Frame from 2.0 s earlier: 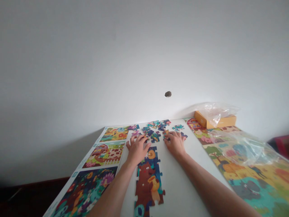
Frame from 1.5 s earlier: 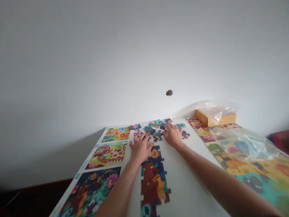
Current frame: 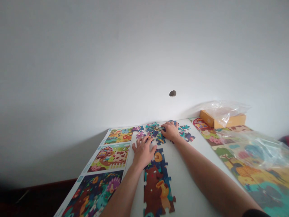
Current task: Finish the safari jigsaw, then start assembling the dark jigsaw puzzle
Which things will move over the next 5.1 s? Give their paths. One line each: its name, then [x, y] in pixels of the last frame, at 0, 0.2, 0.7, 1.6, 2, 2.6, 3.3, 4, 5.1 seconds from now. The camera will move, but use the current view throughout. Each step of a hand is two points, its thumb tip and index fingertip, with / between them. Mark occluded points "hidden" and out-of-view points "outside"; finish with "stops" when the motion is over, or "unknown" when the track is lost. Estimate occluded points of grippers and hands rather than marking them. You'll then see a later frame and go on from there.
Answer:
dark puzzle piece with orange streak: [160, 139] [160, 139] [160, 139] [160, 139] [160, 139] [160, 139] [171, 143] [170, 141] [172, 145]
left hand: [154, 146]/[153, 139] [153, 146]/[152, 138] [152, 145]/[152, 140] [151, 145]/[150, 139] [150, 144]/[149, 137] [149, 144]/[150, 139] [147, 141]/[147, 147] [147, 147]/[142, 151] [159, 162]/[162, 149]
right hand: [162, 130]/[161, 127] [165, 129]/[164, 124] [159, 130]/[161, 131] [156, 135]/[157, 131] [162, 129]/[161, 127] [157, 136]/[158, 130] [170, 144]/[167, 138] [168, 144]/[164, 143] [169, 149]/[166, 144]

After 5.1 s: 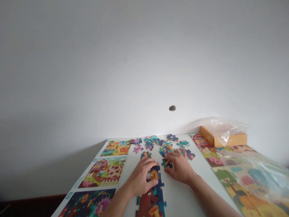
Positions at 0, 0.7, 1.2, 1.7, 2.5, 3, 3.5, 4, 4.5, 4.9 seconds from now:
dark puzzle piece with orange streak: [167, 163] [166, 171] [165, 169] [166, 170] [181, 147] hidden hidden hidden hidden hidden
dark multicolored puzzle piece: [146, 156] [146, 156] [146, 156] [146, 156] [146, 156] [146, 156] [145, 158] [137, 154] hidden hidden
teal and green puzzle piece: hidden hidden hidden hidden [164, 151] [164, 151] [164, 151] [164, 151] [163, 152] [157, 155]
left hand: [155, 182]/[159, 167] [155, 182]/[159, 167] [156, 182]/[159, 170] [157, 181]/[159, 170] [156, 177]/[159, 170] [147, 160]/[149, 157] [145, 160]/[146, 156] [137, 156]/[136, 153] [145, 162]/[148, 160] [149, 164]/[154, 159]
right hand: [167, 167]/[164, 161] [161, 181]/[161, 170] [167, 174]/[162, 168] [166, 177]/[161, 169] [180, 148]/[182, 146] [171, 159]/[170, 155] [171, 154]/[171, 155] [173, 153]/[171, 153] [167, 160]/[164, 156] [167, 161]/[159, 159]

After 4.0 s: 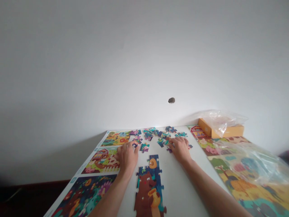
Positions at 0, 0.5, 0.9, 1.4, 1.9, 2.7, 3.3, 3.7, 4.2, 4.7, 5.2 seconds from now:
teal and green puzzle piece: [162, 142] [161, 142] [155, 145] [156, 146] [156, 146] [156, 146] [156, 146] [154, 145] hidden hidden hidden
left hand: [136, 146]/[135, 143] [144, 151]/[146, 150] [148, 153]/[152, 149] [152, 156]/[154, 150] [152, 157]/[154, 150] [152, 157]/[154, 150] [152, 157]/[154, 150] [152, 157]/[154, 150] [152, 156]/[155, 149] [151, 155]/[151, 146] [152, 156]/[153, 148]
right hand: [170, 143]/[169, 144] [165, 150]/[162, 146] [165, 151]/[157, 149] [162, 146]/[163, 140] [160, 149]/[160, 142] [168, 144]/[162, 140] [163, 148]/[160, 140] [163, 151]/[159, 139] [162, 150]/[159, 144] [169, 142]/[168, 139] [161, 151]/[157, 144]

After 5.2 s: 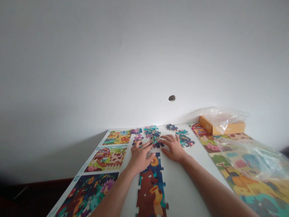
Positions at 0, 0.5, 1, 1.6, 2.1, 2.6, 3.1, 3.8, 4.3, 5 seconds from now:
pink puzzle piece: [139, 137] [141, 137] [144, 137] [149, 138] [149, 138] [149, 138] [150, 139] [147, 139] stops
left hand: [153, 154]/[154, 146] [146, 148]/[145, 141] [144, 146]/[143, 141] [146, 146]/[145, 141] [142, 147]/[146, 142] [143, 148]/[149, 142] [148, 148]/[151, 143] [152, 151]/[155, 146] stops
right hand: [162, 149]/[158, 142] [161, 149]/[158, 141] [161, 151]/[155, 145] [161, 147]/[159, 144] [161, 148]/[160, 145] [161, 147]/[160, 144] [161, 148]/[160, 139] [169, 136]/[172, 133] [164, 143]/[164, 136] [167, 140]/[176, 133]

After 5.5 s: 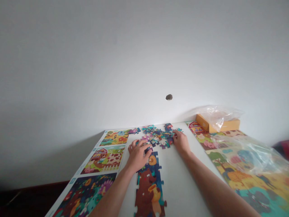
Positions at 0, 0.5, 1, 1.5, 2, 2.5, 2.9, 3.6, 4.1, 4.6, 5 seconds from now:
right hand: [175, 136]/[172, 132] [170, 138]/[170, 133] [183, 131]/[182, 130] [170, 140]/[172, 132] [183, 135]/[183, 130] [168, 139]/[169, 139] [167, 140]/[167, 142] [158, 150]/[154, 144] [159, 148]/[156, 143] stops

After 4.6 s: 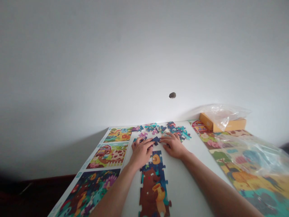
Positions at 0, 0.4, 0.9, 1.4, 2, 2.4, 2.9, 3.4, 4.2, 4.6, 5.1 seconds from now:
navy blue puzzle piece: [156, 140] [156, 142] [156, 143] [157, 144] [158, 145] [160, 142] [162, 140] [162, 140] [162, 140] hidden hidden
teal and purple puzzle piece: hidden hidden hidden hidden [150, 128] [150, 128] [150, 128] [150, 128] [158, 129] [149, 137] [147, 137]
left hand: [151, 147]/[155, 143] [151, 147]/[155, 143] [150, 147]/[152, 143] [151, 147]/[154, 143] [151, 147]/[154, 143] [150, 147]/[154, 142] [145, 146]/[152, 141] [146, 145]/[149, 140] [148, 143]/[148, 135] [145, 140]/[147, 136] [143, 139]/[142, 133]
right hand: [165, 146]/[159, 142] [164, 147]/[159, 141] [165, 145]/[160, 140] [164, 146]/[159, 142] [164, 146]/[159, 144] [164, 144]/[161, 141] [164, 133]/[162, 131] [152, 132]/[152, 130] [162, 129]/[159, 127] [154, 137]/[151, 138] [156, 139]/[152, 132]

